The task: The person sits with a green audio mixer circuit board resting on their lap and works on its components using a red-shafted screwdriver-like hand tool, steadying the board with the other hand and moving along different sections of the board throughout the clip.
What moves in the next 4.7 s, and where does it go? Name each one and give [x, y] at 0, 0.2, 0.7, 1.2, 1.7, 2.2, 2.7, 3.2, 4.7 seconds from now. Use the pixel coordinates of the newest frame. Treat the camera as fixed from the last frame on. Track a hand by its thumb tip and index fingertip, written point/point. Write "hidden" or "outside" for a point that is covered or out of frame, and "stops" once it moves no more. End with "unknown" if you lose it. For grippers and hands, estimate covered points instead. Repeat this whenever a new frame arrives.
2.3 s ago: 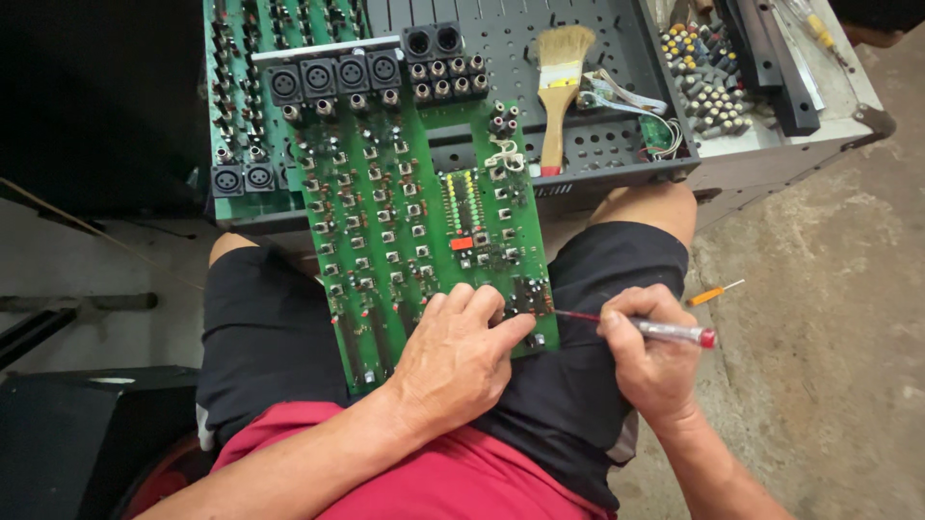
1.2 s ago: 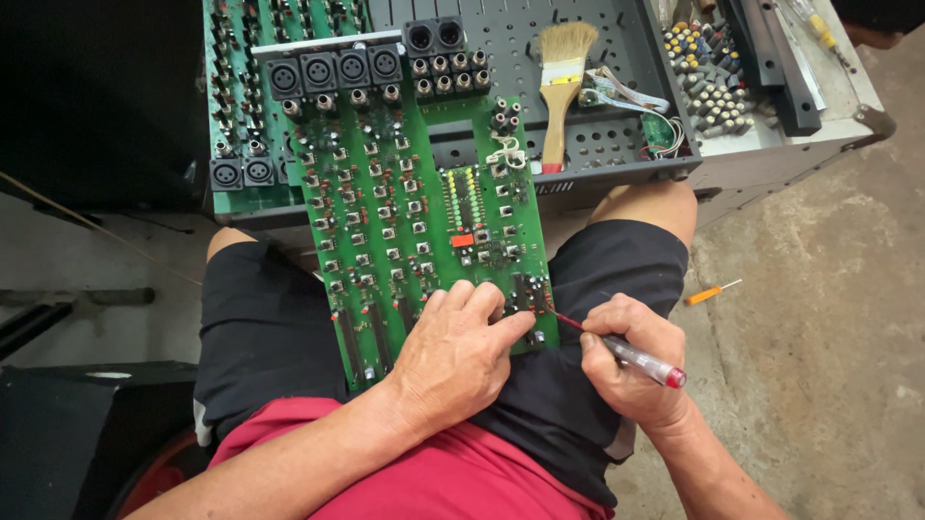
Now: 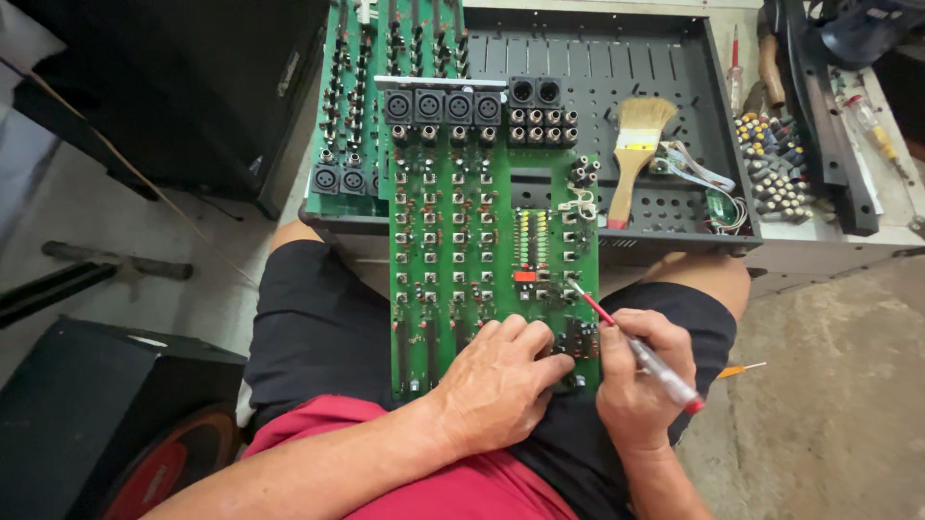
red-shafted screwdriver with clear handle: [642, 351] [628, 346] [623, 365] [604, 364] [592, 369] [610, 369] [613, 371] [606, 371] [602, 365]
right hand: [613, 325]/[630, 319] [601, 330]/[616, 316] [599, 339]/[603, 339] [583, 340]/[588, 339] [574, 346]/[579, 340] [593, 343]/[597, 345] [594, 344]/[598, 345] [589, 346]/[592, 347] [583, 338]/[590, 337]

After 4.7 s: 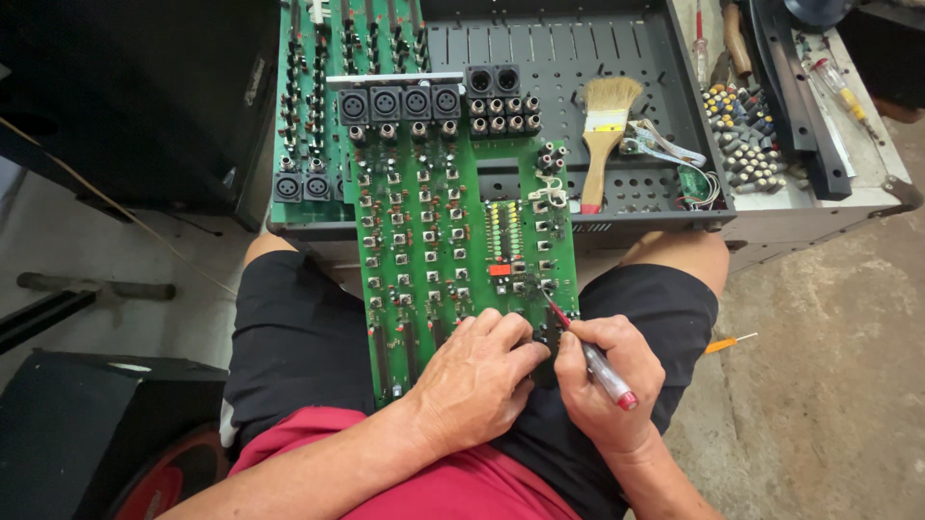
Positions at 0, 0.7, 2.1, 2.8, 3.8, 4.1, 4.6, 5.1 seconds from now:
red-shafted screwdriver with clear handle: [591, 355] [577, 358] [592, 356] [576, 345] [565, 350] [575, 352] [588, 352] [597, 342]
right hand: [571, 330]/[578, 329] [560, 335]/[568, 328] [568, 335]/[576, 327] [560, 331]/[569, 321] [551, 334]/[559, 324] [558, 334]/[569, 327] [566, 330]/[578, 325] [575, 323]/[583, 318]

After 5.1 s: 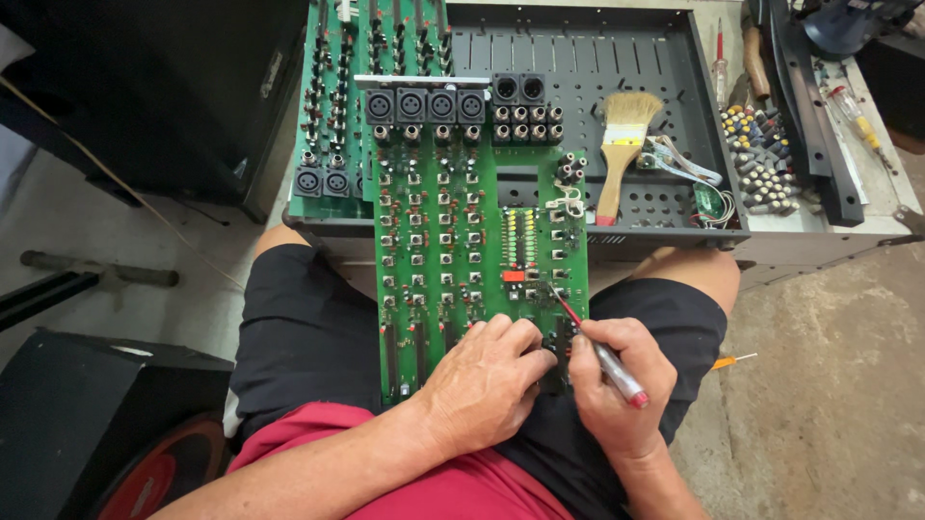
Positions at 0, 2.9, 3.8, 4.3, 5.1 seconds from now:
red-shafted screwdriver with clear handle: [601, 352] [608, 352] [585, 350] [593, 358] [565, 357]
left hand: [534, 387]/[546, 368] outside [571, 418]/[544, 416] [520, 400]/[504, 381] [518, 383]/[510, 305]
right hand: [580, 332]/[589, 327] [587, 333]/[596, 328] [567, 331]/[576, 326] [572, 341]/[582, 327] [544, 341]/[556, 332]

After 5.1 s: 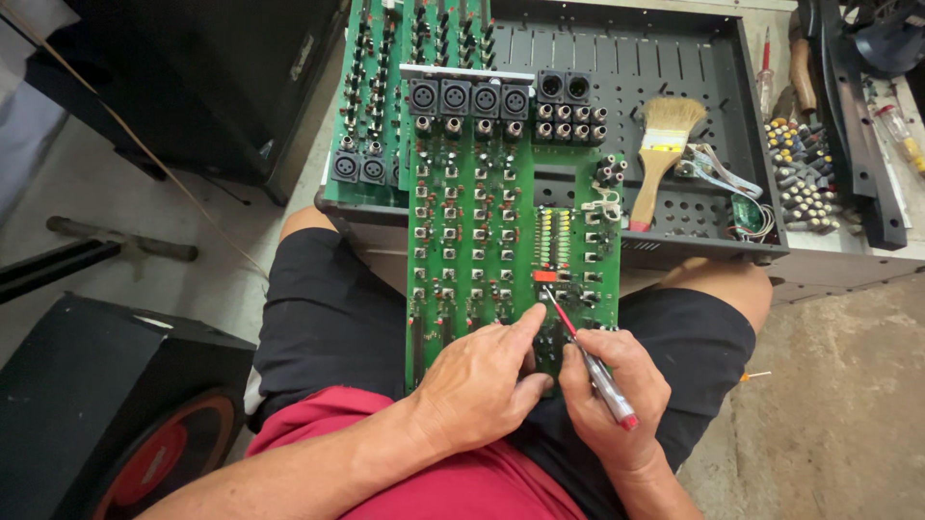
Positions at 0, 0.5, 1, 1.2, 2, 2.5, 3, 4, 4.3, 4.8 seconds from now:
red-shafted screwdriver with clear handle: [591, 363] [578, 359] [579, 360] [572, 362] [558, 369] [566, 367] [577, 372] [585, 364] stops
left hand: [541, 385]/[537, 306] [538, 373]/[537, 310] [538, 376]/[535, 299] [535, 373]/[534, 299] [528, 367]/[532, 298] [534, 371]/[535, 298] [538, 379]/[539, 298] [543, 374]/[535, 290] [546, 372]/[534, 286] [540, 365]/[533, 284]
right hand: [570, 345]/[584, 336] [558, 343]/[573, 330] [556, 341]/[571, 330] [553, 344]/[566, 334] [538, 346]/[554, 336] [547, 346]/[561, 336] [558, 351]/[572, 342] [565, 342]/[581, 334] [569, 340]/[586, 335] [565, 342]/[578, 335]

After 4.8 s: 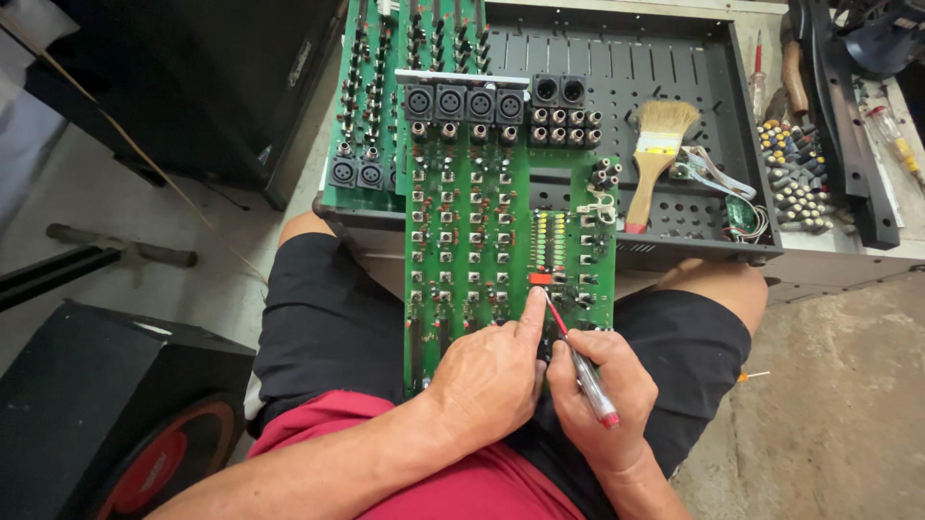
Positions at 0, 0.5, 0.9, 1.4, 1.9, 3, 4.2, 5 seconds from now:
red-shafted screwdriver with clear handle: [581, 365] [582, 335] [602, 355] [582, 359] [581, 358] [582, 359] [571, 339] [584, 353]
left hand: [537, 368]/[530, 287] [538, 367]/[529, 286] [539, 369]/[525, 289] [537, 368]/[528, 288] [537, 368]/[528, 288] [531, 365]/[521, 293] [538, 371]/[537, 349] [431, 320]/[379, 265]
right hand: [562, 344]/[575, 337] [562, 320]/[573, 313] [580, 331]/[595, 327] [564, 336]/[576, 330] [562, 336]/[573, 329] [565, 339]/[576, 332] [552, 327]/[556, 313] [555, 335]/[568, 323]

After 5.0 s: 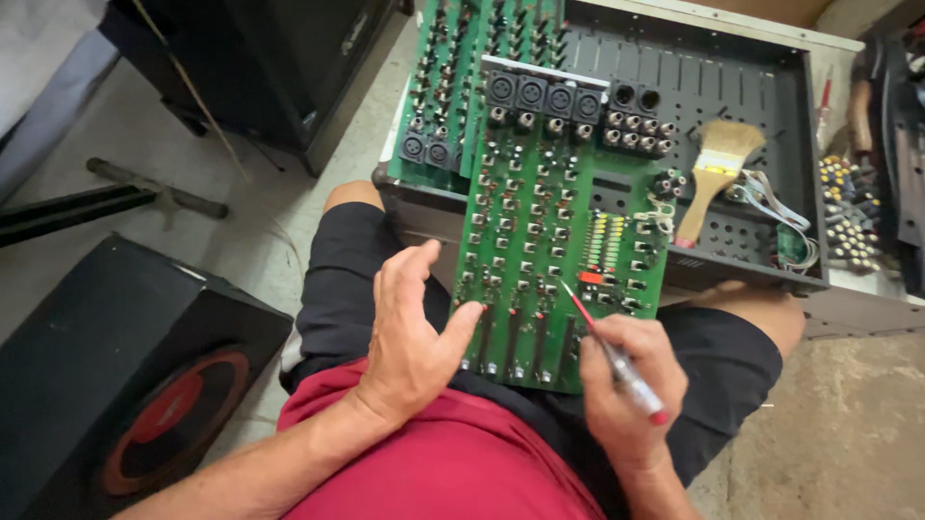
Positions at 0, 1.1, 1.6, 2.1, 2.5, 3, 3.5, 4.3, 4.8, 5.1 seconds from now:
red-shafted screwdriver with clear handle: [616, 358] [646, 274] [651, 282] [657, 288] [667, 284] [649, 282] [669, 301] [683, 331] [662, 314] [634, 351]
green mixer circuit board with LED meter: [565, 233] [585, 239] [600, 242] [606, 241] [604, 243] [604, 242] [602, 243] [603, 244] [594, 244] [587, 246]
left hand: [471, 305]/[431, 244] [494, 324]/[491, 314] [504, 330]/[502, 316] [508, 328]/[507, 315] [508, 328]/[507, 317] [510, 327]/[509, 318] [507, 328]/[508, 319] [507, 329]/[507, 321] [501, 329]/[500, 325] [495, 329]/[499, 324]
right hand: [588, 337]/[604, 327] [604, 260]/[613, 277] [607, 266]/[616, 283] [611, 273]/[621, 289] [628, 264]/[635, 280] [611, 266]/[621, 281] [627, 277]/[635, 292] [642, 296]/[651, 302] [621, 295]/[623, 300] [601, 319]/[612, 312]

